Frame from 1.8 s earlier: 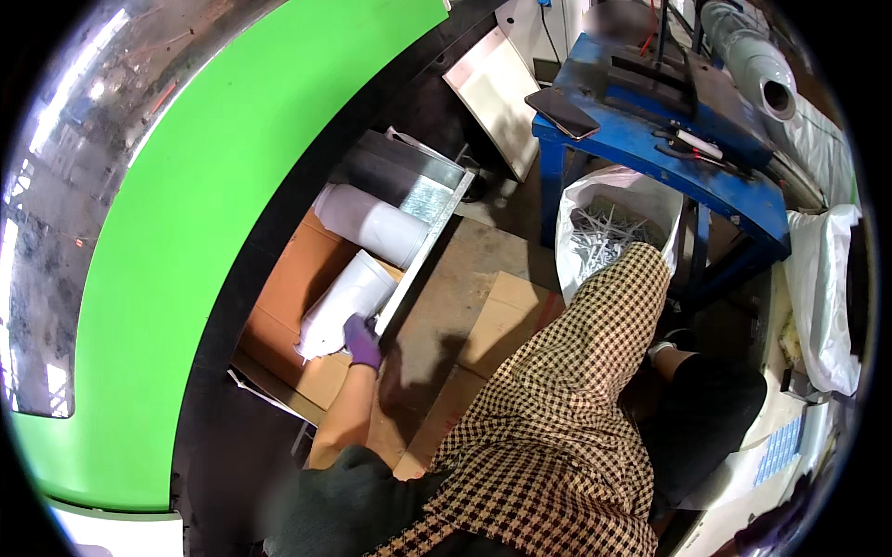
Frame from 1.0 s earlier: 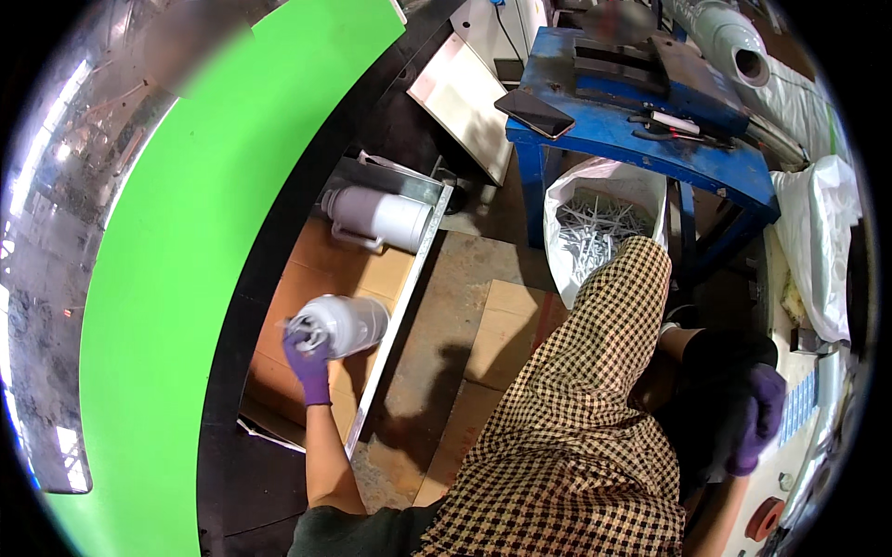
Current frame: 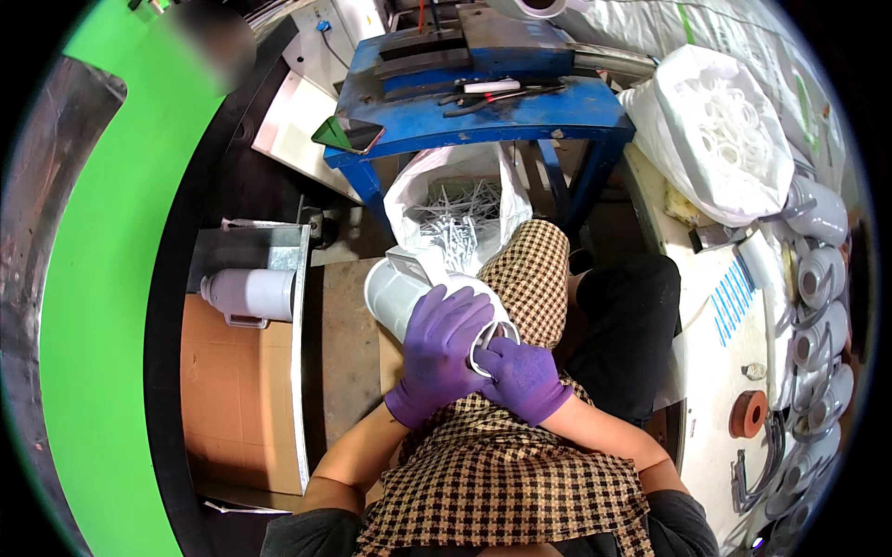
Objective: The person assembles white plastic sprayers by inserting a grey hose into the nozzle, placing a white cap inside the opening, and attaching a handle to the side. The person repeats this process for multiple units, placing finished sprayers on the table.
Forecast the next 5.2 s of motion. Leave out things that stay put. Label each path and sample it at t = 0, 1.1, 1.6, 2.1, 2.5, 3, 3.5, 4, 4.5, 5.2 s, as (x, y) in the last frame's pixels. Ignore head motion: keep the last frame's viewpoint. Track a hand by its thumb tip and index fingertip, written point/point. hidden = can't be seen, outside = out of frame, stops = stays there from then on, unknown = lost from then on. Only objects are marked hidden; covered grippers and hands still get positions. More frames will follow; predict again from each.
white plastic flask shell: (435, 309) (465, 216) (522, 271) (535, 285) (526, 281) (440, 305) (432, 315) (436, 298) (417, 293) (324, 211)
white plastic flask shell: (534, 6) (534, 6) (534, 6) (534, 6) (534, 6) (534, 6) (534, 6) (534, 6) (534, 6) outside
small blue and white sticker: hidden hidden (712, 320) (612, 216) (544, 189) hidden hidden hidden hidden (378, 123)
white plastic ring: hidden hidden hidden hidden hidden hidden (758, 129) (464, 323) hidden hidden
left hand: (496, 346)/(492, 312) (466, 232)/(443, 181) (479, 391)/(507, 383) (505, 399)/(539, 416) (494, 413)/(528, 415) (453, 363)/(421, 327) (447, 352)/(419, 314) (480, 338)/(461, 283) (491, 341)/(487, 283) (288, 325)/(316, 293)
right hand: (480, 386)/(475, 352) (604, 329)/(612, 301) (708, 329)/(712, 324) (627, 210)/(624, 218) (582, 186)/(601, 179) (729, 162)/(730, 155) (744, 138)/(748, 139) (485, 345)/(461, 330) (491, 346)/(477, 332) (545, 54)/(554, 33)

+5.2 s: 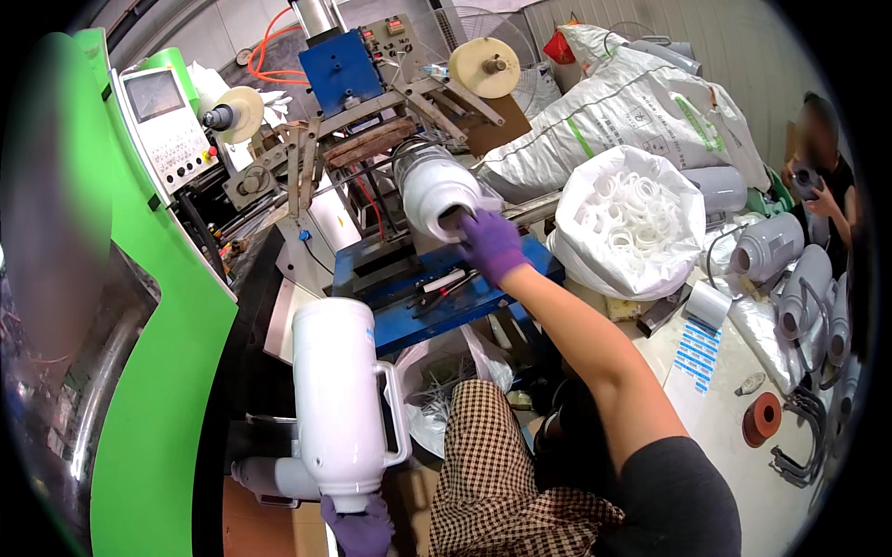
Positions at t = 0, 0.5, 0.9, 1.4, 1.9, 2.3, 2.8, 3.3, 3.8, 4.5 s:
white plastic flask shell: (341, 404) (459, 228) (447, 172) (452, 191) stops
white plastic flask shell: (438, 192) (619, 459) (588, 449) (610, 449) (533, 446) (540, 440) (554, 439) (521, 443) (498, 451) (521, 447)
grey curved handle: hidden hidden hidden hidden (815, 420) (823, 434) (573, 205) (506, 263) (457, 231) (477, 289)
left hand: (325, 489)/(345, 465) (417, 284)/(452, 272) (436, 176)/(436, 190) (576, 427)/(603, 393) (509, 324)/(520, 324) (504, 330)/(514, 330) (471, 314)/(535, 317) (478, 336)/(504, 328) (436, 363)/(459, 379) (471, 350)/(507, 331)
right hand: (475, 245)/(477, 225) (722, 430)/(702, 405) (639, 435)/(648, 409) (649, 433)/(658, 393) (807, 388)/(810, 393) (825, 424)/(831, 410) (642, 312)/(630, 282) (614, 311)/(571, 286) (545, 333)/(503, 313) (530, 342)/(517, 336)

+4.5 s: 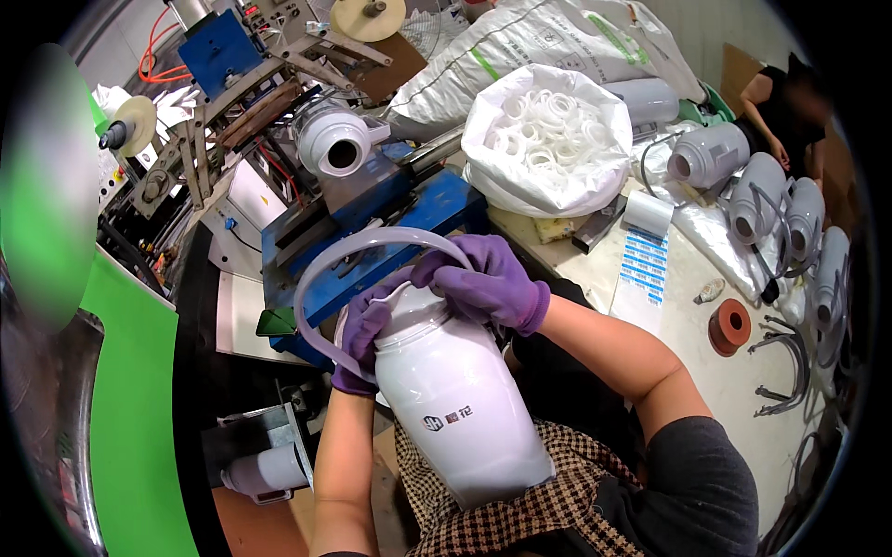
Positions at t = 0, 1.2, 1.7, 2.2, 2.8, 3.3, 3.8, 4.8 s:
white plastic flask shell: (453, 397) (640, 221) (808, 153) hidden hidden hidden hidden hidden
white plastic flask shell: (265, 471) (265, 471) (265, 471) (265, 471) (265, 471) (258, 468) (258, 475) (289, 458)
grey curved handle: (365, 240) hidden (776, 224) hidden hidden hidden hidden hidden
left hand: (373, 304)/(417, 276) (388, 360)/(396, 351) (387, 374)/(397, 367) (335, 421)/(342, 410) (302, 506)/(304, 504) (308, 460)/(299, 462) (261, 500)/(264, 507) (307, 514)/(305, 496)
right hand: (429, 283)/(416, 279) (709, 317)/(679, 296) (796, 194)/(777, 183) (640, 260)/(648, 215) (532, 331)/(516, 327) (508, 354)/(500, 355) (496, 367)/(490, 371) (424, 448)/(391, 362)

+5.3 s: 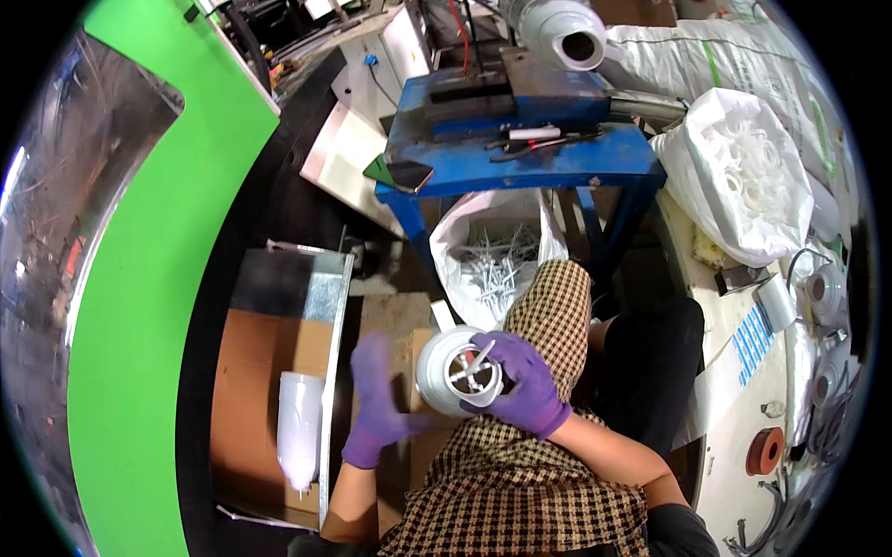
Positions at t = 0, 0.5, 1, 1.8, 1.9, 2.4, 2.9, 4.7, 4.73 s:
white plastic flask shell: (457, 370) (457, 365) (466, 327) (516, 278) (517, 278) (495, 317) (507, 351) (497, 337) (503, 338)
white plastic ring: hidden hidden hidden hidden hidden (743, 200) (705, 229) hidden hidden
white cross-shaped plastic sprue: (472, 369) (478, 376) (521, 368) hidden hidden hidden hidden hidden hidden
left hand: (432, 394)/(395, 342) (498, 380)/(476, 344) (525, 367)/(516, 341) (539, 312)/(531, 285) (532, 310)/(518, 277) (501, 350)/(483, 306) (521, 370)/(510, 324) (591, 366)/(610, 322) (594, 361)/(606, 317)
right hand: (468, 399)/(479, 340) (503, 430)/(494, 391) (509, 406)/(508, 376) (518, 365)/(518, 315) (544, 359)/(548, 311) (729, 220)/(739, 210) (694, 248)/(700, 245) (591, 378)/(582, 366) (593, 375)/(584, 359)

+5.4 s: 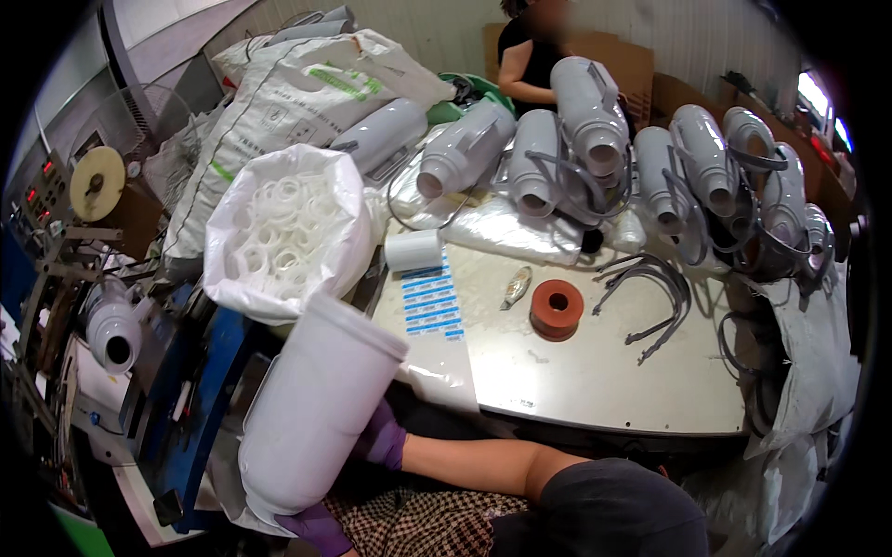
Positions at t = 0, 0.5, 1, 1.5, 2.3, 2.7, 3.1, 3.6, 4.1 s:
white plastic flask shell: (318, 411) (320, 409) (407, 365) (214, 413) (215, 411) (208, 427) stops
left hand: (265, 515)/(258, 480) (275, 505)/(272, 475) (324, 466)/(295, 447) (290, 459)/(297, 439) (288, 456)/(299, 431) (283, 466)/(294, 438) stops
right hand: (359, 379)/(324, 378) (338, 402)/(321, 391) (384, 359)/(377, 336) (343, 404)/(335, 372) (353, 434)/(327, 394) (350, 431)/(326, 388) (347, 428)/(327, 385) stops

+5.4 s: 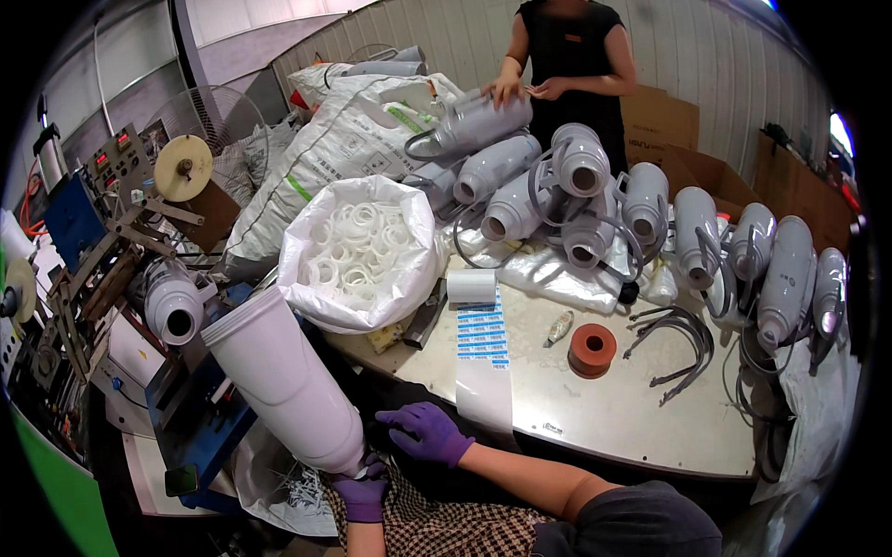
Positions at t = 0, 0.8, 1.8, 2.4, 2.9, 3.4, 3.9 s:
white plastic flask shell: (173, 304) (173, 304) (173, 304) (173, 304) (172, 307) (326, 452) (344, 530)
white plastic flask shell: (288, 383) (280, 388) (287, 382) (248, 490) (194, 504) (163, 436) (173, 303)
left hand: (327, 454)/(350, 437) (325, 458)/(349, 441) (328, 457)/(353, 440) outside outside (190, 517)/(168, 517) (206, 327)/(203, 318)
right hand: (395, 433)/(382, 414) (394, 434)/(382, 415) (397, 431)/(384, 414) (350, 414)/(329, 396) (215, 348)/(200, 323) (423, 428)/(421, 417) (406, 516)/(410, 492)

